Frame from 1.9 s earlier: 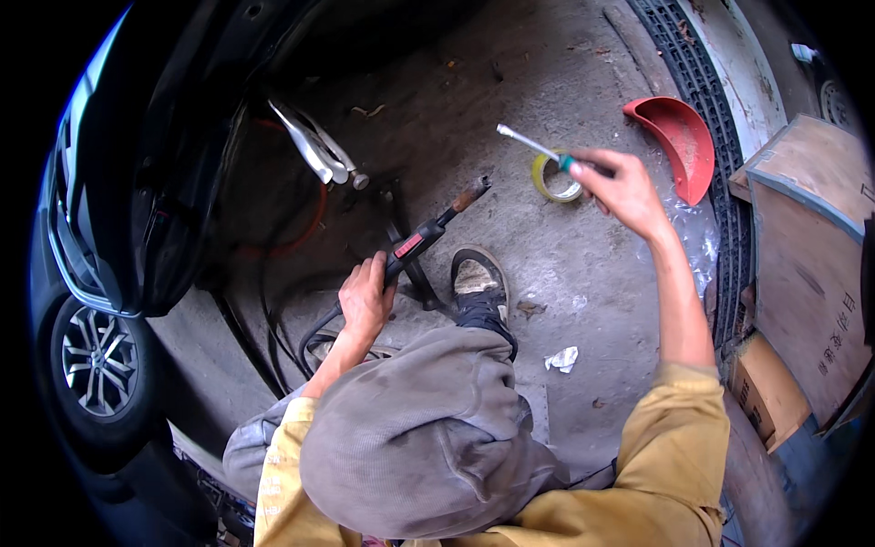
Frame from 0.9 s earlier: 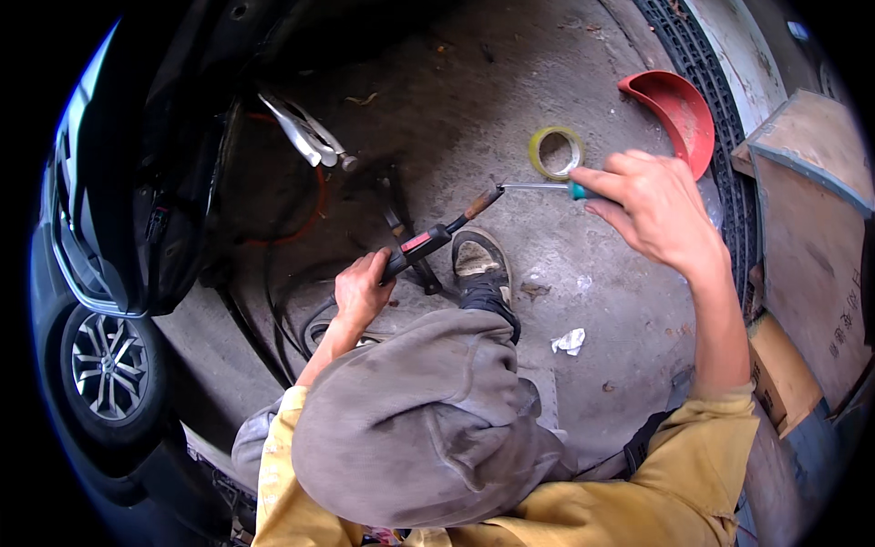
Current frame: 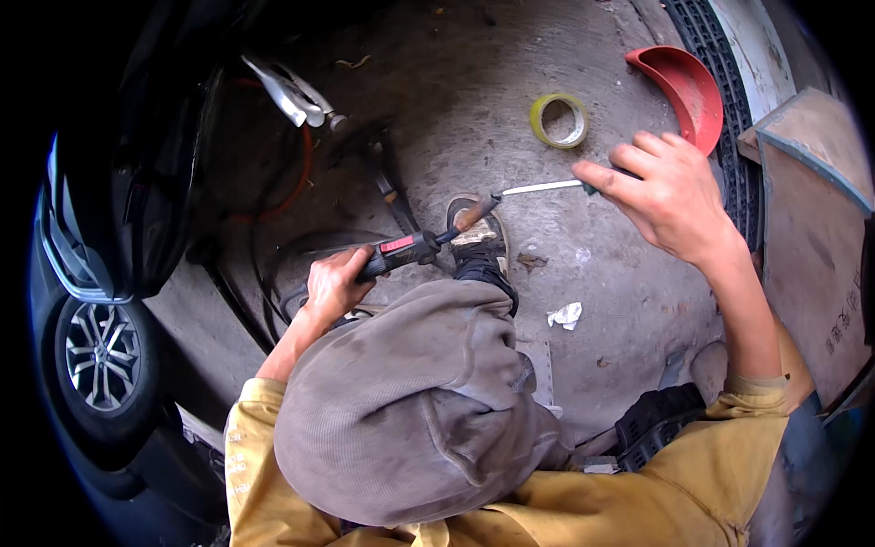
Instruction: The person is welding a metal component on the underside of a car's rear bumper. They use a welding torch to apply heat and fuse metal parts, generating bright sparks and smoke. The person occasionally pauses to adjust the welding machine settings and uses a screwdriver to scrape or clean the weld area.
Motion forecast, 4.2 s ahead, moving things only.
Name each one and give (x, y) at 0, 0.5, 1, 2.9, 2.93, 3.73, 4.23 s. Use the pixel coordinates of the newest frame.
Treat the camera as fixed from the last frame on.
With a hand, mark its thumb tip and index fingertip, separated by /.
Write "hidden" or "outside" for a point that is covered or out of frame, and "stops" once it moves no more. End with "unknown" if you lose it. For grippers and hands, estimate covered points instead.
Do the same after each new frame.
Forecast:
black welding torch: (405, 250) (399, 237) (416, 190) (430, 188) (430, 188) (425, 186) (417, 205)
green-handled screwdriver: (580, 183) (568, 185) (536, 150) (487, 174) (495, 177) (503, 175) (550, 194)
left hand: (370, 280)/(371, 250) (369, 275)/(367, 242) (377, 224)/(378, 206) (383, 221)/(385, 207) (383, 221)/(384, 207) (384, 219)/(386, 206) (388, 242)/(379, 217)
right hand: (624, 188)/(594, 169) (596, 209)/(582, 173) (543, 154)/(551, 152) (499, 183)/(510, 152) (507, 183)/(519, 157) (514, 192)/(529, 184) (540, 217)/(554, 206)

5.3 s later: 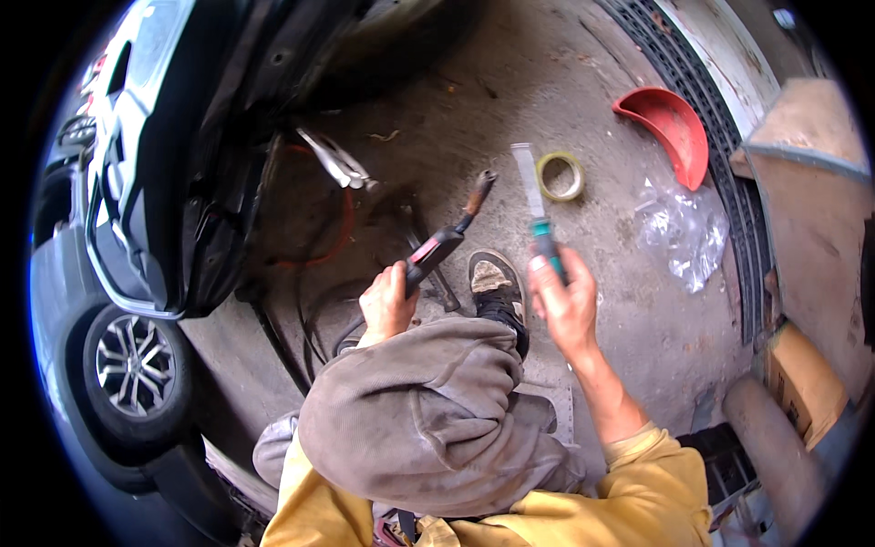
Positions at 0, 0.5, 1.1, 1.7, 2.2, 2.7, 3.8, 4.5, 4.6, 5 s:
black welding torch: (432, 253) (383, 279) (433, 293) (394, 285) (332, 124) (366, 90) (357, 91) stops
green-handled screwdriver: (540, 220) (566, 295) hidden hidden hidden hidden hidden hidden hidden hidden
left hand: (416, 289)/(406, 265) (368, 345)/(385, 321) (425, 313)/(424, 326) (389, 360)/(424, 361) (325, 193)/(371, 221) (361, 147)/(378, 187) (346, 146)/(369, 177) (348, 146)/(367, 176) (346, 144)/(365, 175) (343, 140)/(362, 172)
right hand: (536, 263)/(536, 263) (578, 303)/(592, 291) (653, 341)/(648, 328) (392, 254)/(469, 184) (325, 110)/(342, 117) (355, 62)/(376, 68) (349, 60)/(361, 67) stops

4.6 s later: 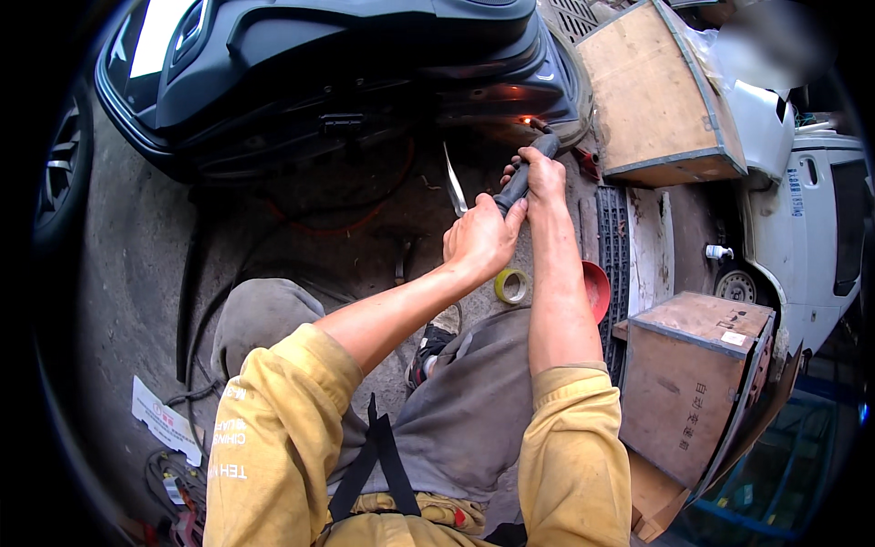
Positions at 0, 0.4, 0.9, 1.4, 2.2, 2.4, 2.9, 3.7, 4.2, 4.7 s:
right hand: (522, 148)/(521, 155) (519, 146)/(518, 154) (522, 147)/(519, 155) (518, 146)/(517, 153) (517, 146)/(515, 154) (516, 149)/(513, 157) (507, 147)/(505, 154) stops

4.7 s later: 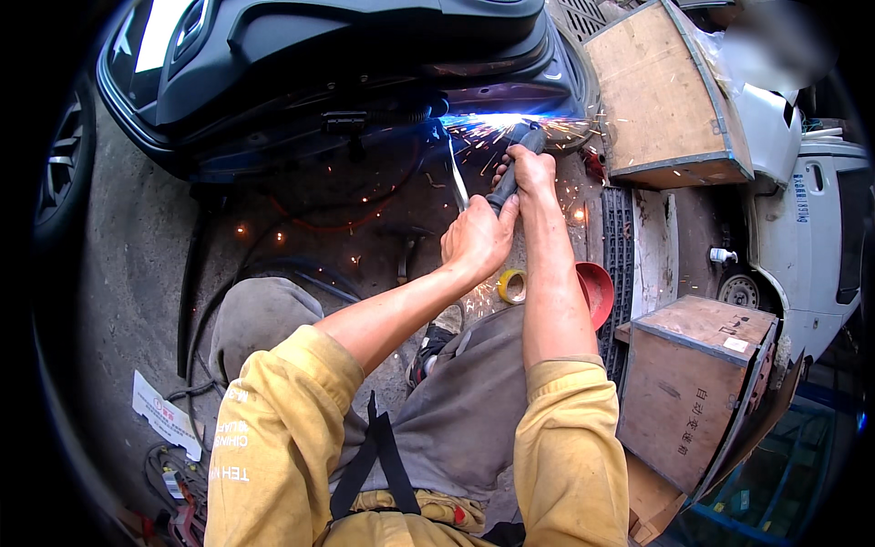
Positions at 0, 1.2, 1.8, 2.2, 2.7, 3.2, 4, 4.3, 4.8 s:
right hand: (509, 146)/(508, 154) (514, 151)/(511, 157) (510, 147)/(509, 154) (511, 147)/(508, 154) (509, 147)/(507, 155) (524, 156)/(520, 167) (509, 158)/(504, 169) (507, 154)/(503, 164) (504, 152)/(498, 163)

